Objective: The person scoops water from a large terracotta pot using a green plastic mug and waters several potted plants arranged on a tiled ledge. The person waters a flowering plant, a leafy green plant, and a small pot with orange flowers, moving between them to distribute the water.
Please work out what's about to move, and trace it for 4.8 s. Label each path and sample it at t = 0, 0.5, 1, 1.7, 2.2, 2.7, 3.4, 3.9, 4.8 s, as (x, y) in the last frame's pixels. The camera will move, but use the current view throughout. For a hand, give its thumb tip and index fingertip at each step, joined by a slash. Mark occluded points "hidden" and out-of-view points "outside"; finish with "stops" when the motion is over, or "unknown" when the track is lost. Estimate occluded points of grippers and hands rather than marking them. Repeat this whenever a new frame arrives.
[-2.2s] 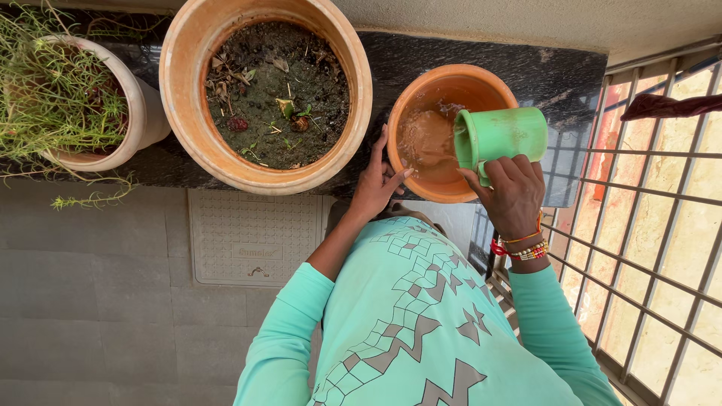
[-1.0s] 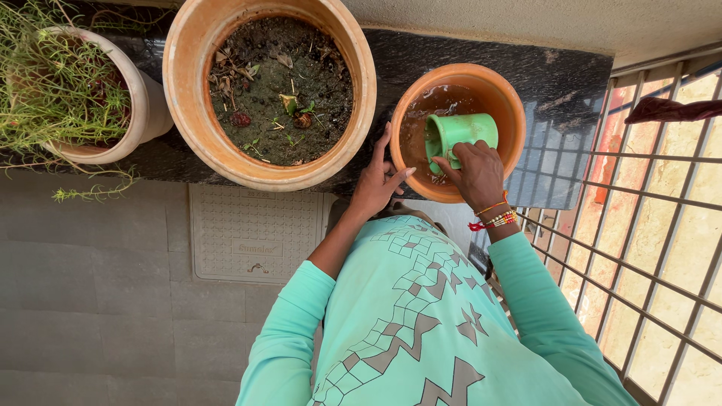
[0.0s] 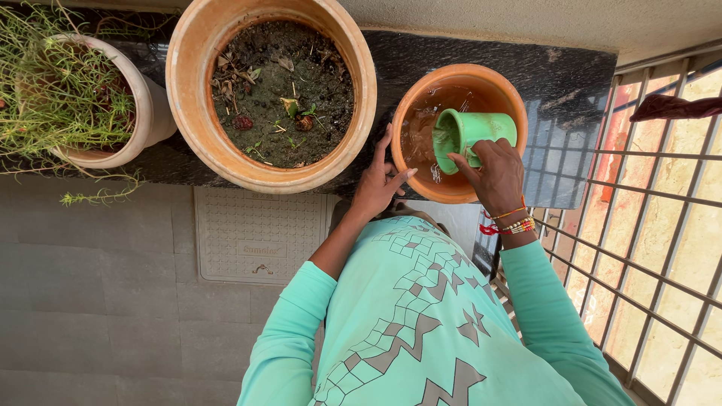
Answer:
green plastic mug: (474, 139) (471, 142) (489, 154) (506, 166) (492, 168) (405, 162) (344, 166) (327, 154) (314, 166)
left hand: (413, 172)/(386, 124) (412, 173)/(385, 127) (408, 173)/(381, 127) (411, 172)/(383, 126) (390, 183)/(379, 166) (275, 209)/(262, 213) (227, 198)/(227, 195) (236, 198)/(236, 195) (238, 193)/(243, 152)
right hand: (450, 158)/(477, 162) (469, 154)/(493, 160) (511, 165)/(519, 181) (536, 176)/(542, 194) (529, 180)/(536, 194) (449, 190)/(451, 218) (363, 186)/(379, 214) (342, 165)/(368, 188) (324, 170)/(347, 194)

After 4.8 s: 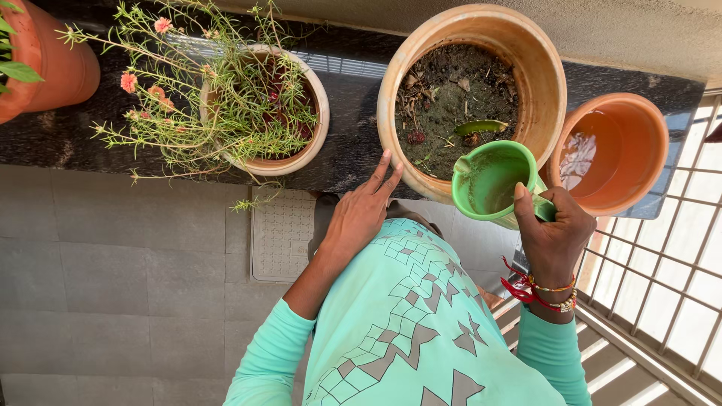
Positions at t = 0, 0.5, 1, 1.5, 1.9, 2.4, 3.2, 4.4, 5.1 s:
green plastic mug: (500, 183) (491, 184) (491, 184) (491, 182) (502, 177) (530, 176) (427, 170) (334, 165) (350, 164)
left hand: (385, 202)/(402, 163) (381, 201)/(403, 164) (379, 201)/(402, 163) (379, 200)/(404, 164) (388, 197)/(393, 170) (336, 199)/(325, 191) (268, 201)/(254, 202) (261, 191)/(251, 185) (269, 189)/(264, 182)
right hand: (518, 188)/(536, 211) (507, 190)/(527, 210) (502, 191)/(520, 207) (502, 189)/(522, 204) (533, 186)/(540, 211) (563, 198)/(552, 222) (460, 189)/(468, 208) (339, 183)/(362, 197) (340, 182)/(370, 197)

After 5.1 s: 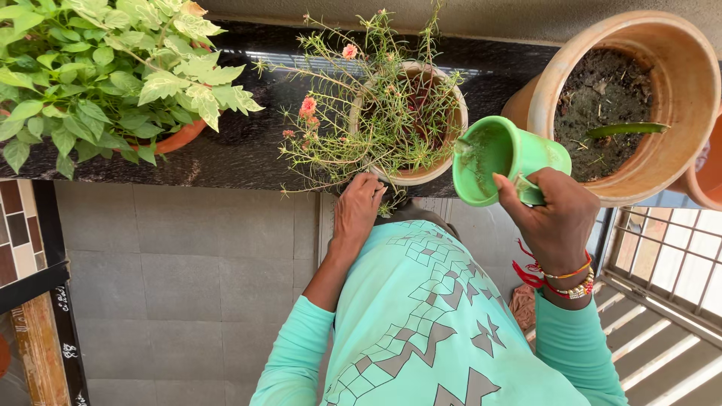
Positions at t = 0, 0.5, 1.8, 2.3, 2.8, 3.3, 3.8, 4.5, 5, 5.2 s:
green plastic mug: (508, 161) (495, 158) (491, 177) (480, 179) (475, 158) (481, 164) (491, 166) (487, 166) (494, 166) (486, 167)
left hand: (385, 190)/(378, 183) (385, 196)/(377, 172) (394, 193)/(367, 162) (395, 197)/(370, 165) (395, 200)/(371, 167) stops
right hand: (497, 180)/(531, 194) (526, 165)/(537, 189) (498, 190)/(522, 200) (476, 197)/(508, 203) (462, 183)/(499, 190) (500, 177)/(525, 188) (488, 189)/(521, 196) (511, 179)/(534, 191) (489, 189)/(523, 196) (497, 186)/(528, 196)

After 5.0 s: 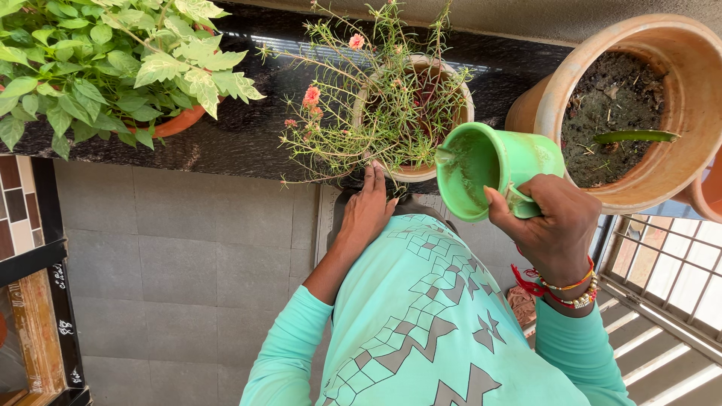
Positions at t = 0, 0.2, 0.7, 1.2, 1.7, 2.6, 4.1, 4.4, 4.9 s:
green plastic mug: (496, 170) (488, 170) (514, 171) (493, 167) (521, 165) (535, 150) (527, 129) (536, 139) (538, 131)
right hand: (490, 194)/(524, 203) (498, 191)/(530, 203) (526, 189)/(555, 203) (501, 190)/(534, 201) (543, 181)/(566, 205) (560, 170)/(575, 191) (547, 135)/(567, 165) (571, 148)/(579, 177) (545, 149)/(568, 174)

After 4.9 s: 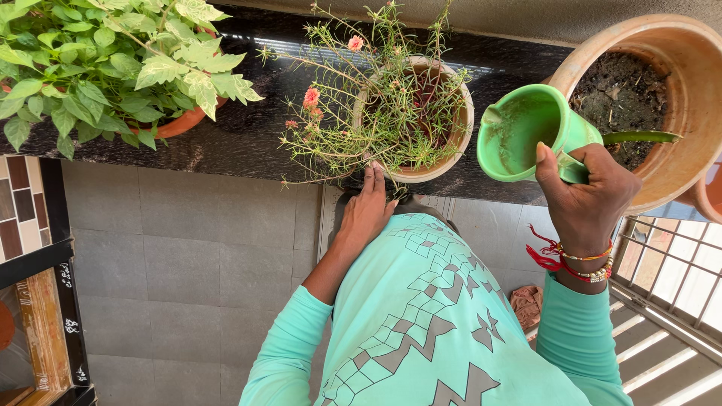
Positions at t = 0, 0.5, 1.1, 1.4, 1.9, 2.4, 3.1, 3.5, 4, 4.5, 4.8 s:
green plastic mug: (535, 134) (524, 144) (536, 134) (541, 129) (537, 123) (538, 117) (528, 78) (510, 71) (471, 94) (494, 123) (489, 121)
right hand: (542, 152)/(564, 177) (553, 155)/(571, 178) (559, 139)/(580, 168) (561, 134)/(584, 164) (556, 130)/(580, 158) (558, 127)/(580, 149) (540, 80)/(580, 112) (519, 74)/(564, 105) (482, 103)/(522, 115) (504, 132)/(534, 147) (487, 134)/(525, 152)

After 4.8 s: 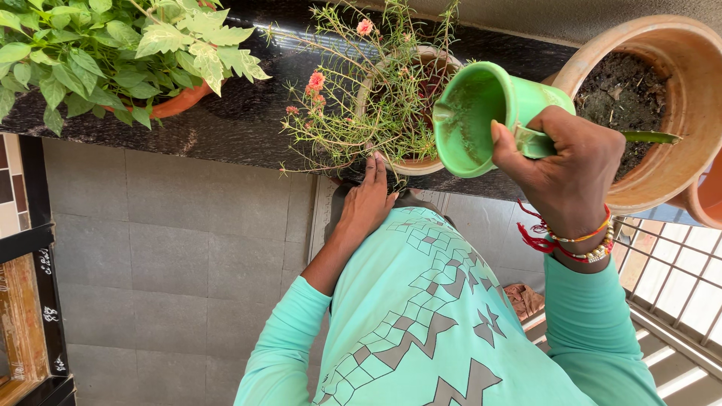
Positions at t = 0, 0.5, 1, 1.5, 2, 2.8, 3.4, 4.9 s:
green plastic mug: (500, 117) (485, 126) (496, 139) (493, 149) (506, 145) (490, 142) (522, 162) (501, 142)
right hand: (497, 130)/(534, 149) (512, 130)/(540, 153) (498, 152)/(535, 169) (514, 155)/(543, 176) (511, 153)/(544, 172) (492, 154)/(529, 168) (532, 168)/(564, 188) (493, 162)/(539, 178)

